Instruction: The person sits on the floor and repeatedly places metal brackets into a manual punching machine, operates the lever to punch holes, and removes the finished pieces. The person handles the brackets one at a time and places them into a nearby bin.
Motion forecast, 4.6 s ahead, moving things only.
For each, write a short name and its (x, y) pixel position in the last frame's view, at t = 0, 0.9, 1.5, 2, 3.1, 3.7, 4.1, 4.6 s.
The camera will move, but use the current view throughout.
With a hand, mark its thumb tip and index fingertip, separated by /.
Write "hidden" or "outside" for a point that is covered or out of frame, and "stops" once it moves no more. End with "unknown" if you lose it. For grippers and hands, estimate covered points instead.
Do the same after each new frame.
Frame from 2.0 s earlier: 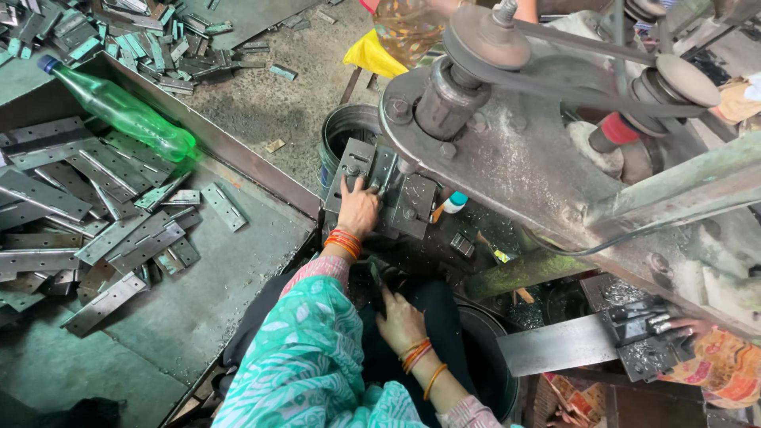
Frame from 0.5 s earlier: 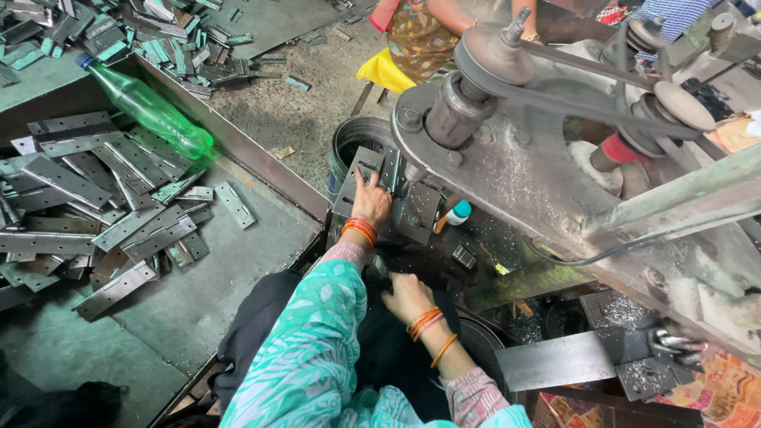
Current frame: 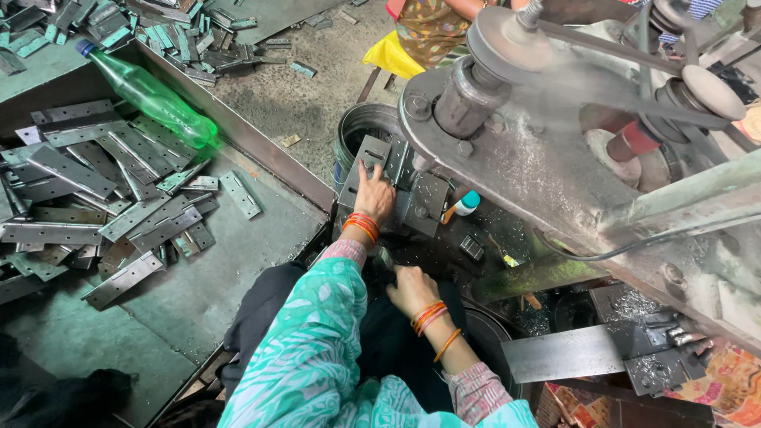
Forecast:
bent metal machine lever with black knob: (386, 262) (371, 266) (374, 266) (369, 269) (394, 267) (392, 254) (391, 254) (395, 271)
steel hinge bracket with holes: (124, 281) (124, 281) (110, 284) (220, 307) (241, 285) (236, 274) (239, 273) (285, 268)
left hand: (390, 195)/(384, 194) (267, 243)/(262, 231) (156, 283)/(140, 259) (232, 315)/(223, 302) (226, 300)/(219, 276) (224, 291)/(209, 269) (220, 289)/(215, 260) (264, 270)/(241, 241)
right hand: (390, 289)/(397, 276) (391, 287)/(399, 272) (393, 288)/(402, 272) (385, 295)/(392, 281) (392, 292)/(399, 287) (387, 285)/(395, 280) (389, 280)/(396, 274) (362, 305)/(373, 273)

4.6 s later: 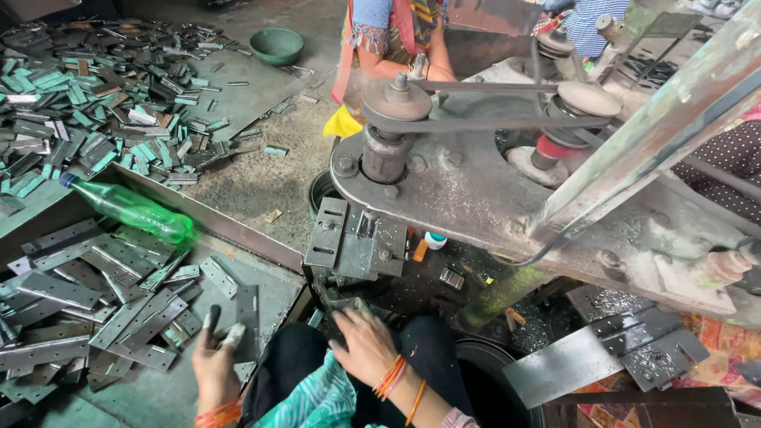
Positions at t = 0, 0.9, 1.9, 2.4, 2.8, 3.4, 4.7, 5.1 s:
steel hinge bracket with holes: (245, 323) (467, 274) (354, 394) (388, 418) (382, 420) (287, 336) (289, 325) (290, 322)
left hand: (239, 331)/(215, 308) (405, 346)/(387, 303) (361, 377)/(362, 344) (370, 417)/(365, 378) (372, 419)/(360, 373) (270, 340)/(260, 308) (278, 337)/(270, 294) (278, 335)/(269, 296)
right hand: (331, 346)/(339, 312) (441, 294)/(443, 272) outside/(380, 418) outside/(400, 421) outside/(388, 419) outside/(399, 409) (445, 271)/(442, 265) (435, 313)/(435, 314)

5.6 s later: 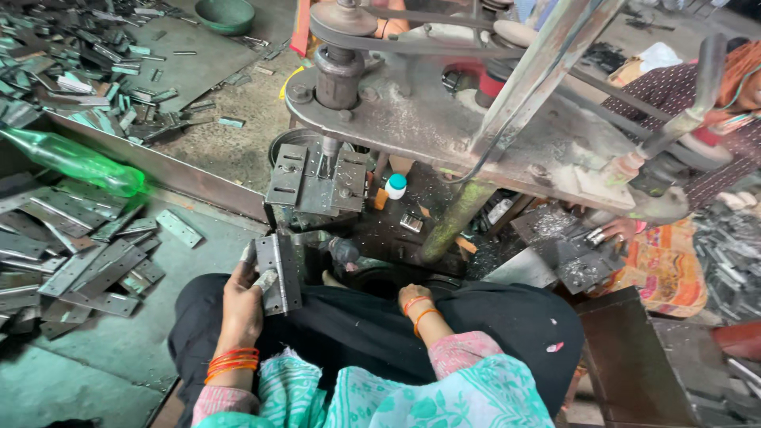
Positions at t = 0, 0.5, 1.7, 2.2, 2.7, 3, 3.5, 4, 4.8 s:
bent metal machine lever with black knob: (323, 240) (323, 240) (323, 240) (328, 220) (317, 208) (320, 233) (322, 232) (320, 236) (327, 248)
steel hinge bracket with holes: (278, 272) (269, 272) (285, 257) (332, 206) (331, 198) (329, 196) (333, 193) (332, 191) (337, 188)
left hand: (265, 289)/(257, 247) (255, 286)/(249, 247) (268, 265)/(264, 229) (324, 211)/(316, 188) (312, 238)/(325, 211) (313, 233)/(322, 212) (319, 212)/(318, 208) (321, 212)/(324, 207) (330, 213)/(327, 204)
right hand: (404, 298)/(404, 299) (390, 314)/(391, 313) (382, 280)/(380, 268) (362, 271)/(362, 251) (334, 251)/(343, 235) (339, 293)/(348, 263) (339, 286)/(348, 260) (337, 292)/(343, 264) (340, 311)/(345, 270)

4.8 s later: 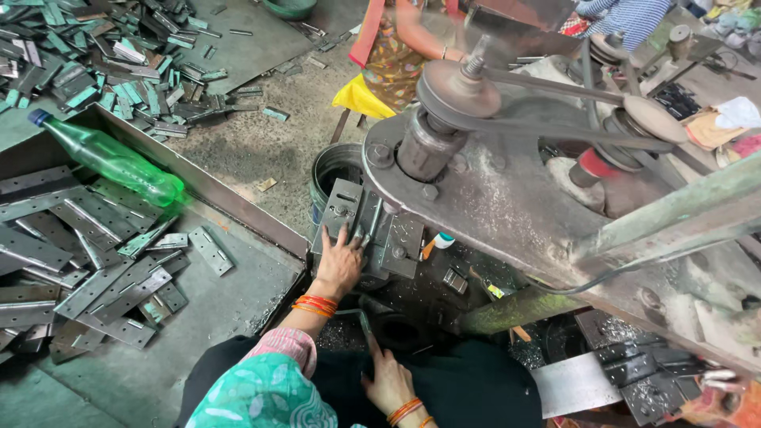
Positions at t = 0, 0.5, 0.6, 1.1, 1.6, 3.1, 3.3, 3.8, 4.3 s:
bent metal machine lever with black knob: (365, 323) (364, 332) (362, 333) (365, 315) (374, 309) (368, 323) stops
steel hinge bracket with holes: (373, 228) (371, 227) (373, 228) (369, 236) (371, 247) stops
left hand: (362, 258)/(359, 244) (364, 244)/(363, 231) (364, 243)/(364, 229) (354, 273)/(350, 267) (355, 285)/(358, 268) (350, 273)/(356, 257) stops
right hand: (364, 379)/(373, 328) (361, 389)/(365, 352) (360, 391)/(361, 356) (366, 361)/(373, 333) (372, 352)/(379, 328) (368, 374)/(370, 343) stops

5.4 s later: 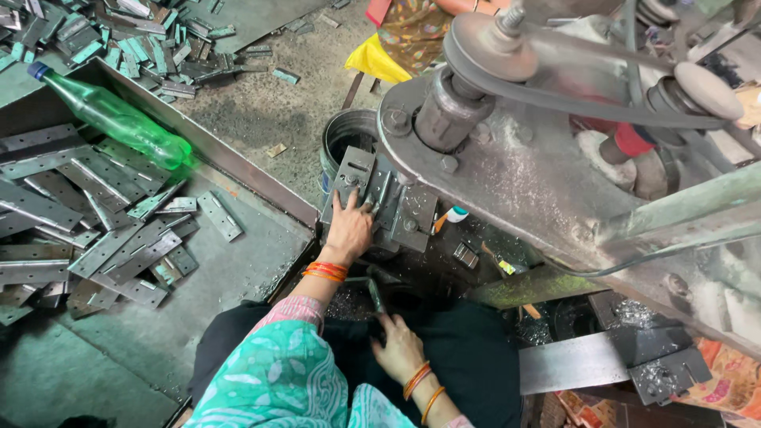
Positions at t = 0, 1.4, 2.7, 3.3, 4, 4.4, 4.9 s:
steel hinge bracket with holes: (131, 288) (131, 288) (131, 288) (114, 293) (176, 345) (189, 336) (179, 331)
left hand: (367, 228)/(365, 222) (366, 226)/(370, 213) (304, 214)/(304, 206) (180, 289)/(143, 278) (186, 368)/(169, 338) (182, 351)/(183, 327) (179, 347)/(161, 321)
right hand: (373, 342)/(378, 315) (374, 326)/(377, 305) (386, 324)/(391, 301) (392, 322)/(399, 299) (387, 322)/(394, 299) (385, 323)/(389, 303) (376, 322)/(380, 302)

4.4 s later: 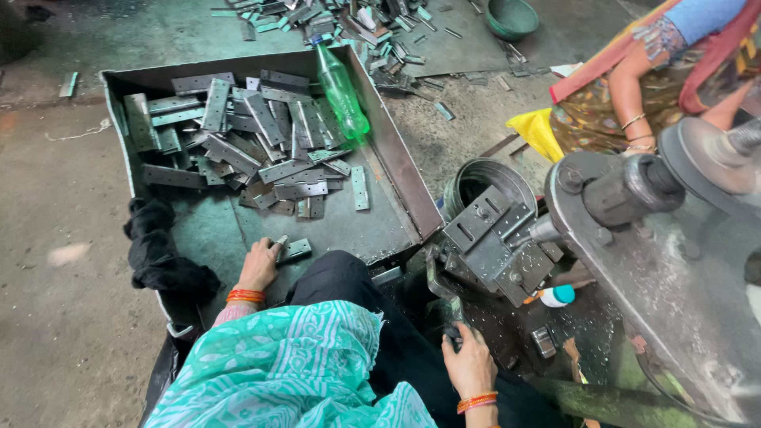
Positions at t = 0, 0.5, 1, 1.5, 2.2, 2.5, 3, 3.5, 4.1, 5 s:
steel hinge bracket with holes: (293, 251) (292, 243) (500, 249) (509, 242) (515, 230) (513, 226) (520, 222) (509, 227) (522, 215) (514, 257)
left hand: (271, 261)/(281, 244) (272, 256)/(272, 230) (454, 283)/(468, 250) (462, 274)/(468, 264) (471, 256)/(470, 250) (477, 249)/(479, 242) (480, 248)/(485, 244) (477, 248)/(485, 236) (490, 246)/(486, 240) (461, 257)/(480, 242)
right hand: (445, 337)/(456, 323) (439, 331)/(450, 317) (439, 333)/(450, 321) (433, 339)/(448, 318) (437, 346)/(451, 327) (417, 356)/(433, 332) (417, 360)/(435, 333) (428, 348)/(441, 329) (437, 344)/(450, 325) (488, 309)/(513, 296)

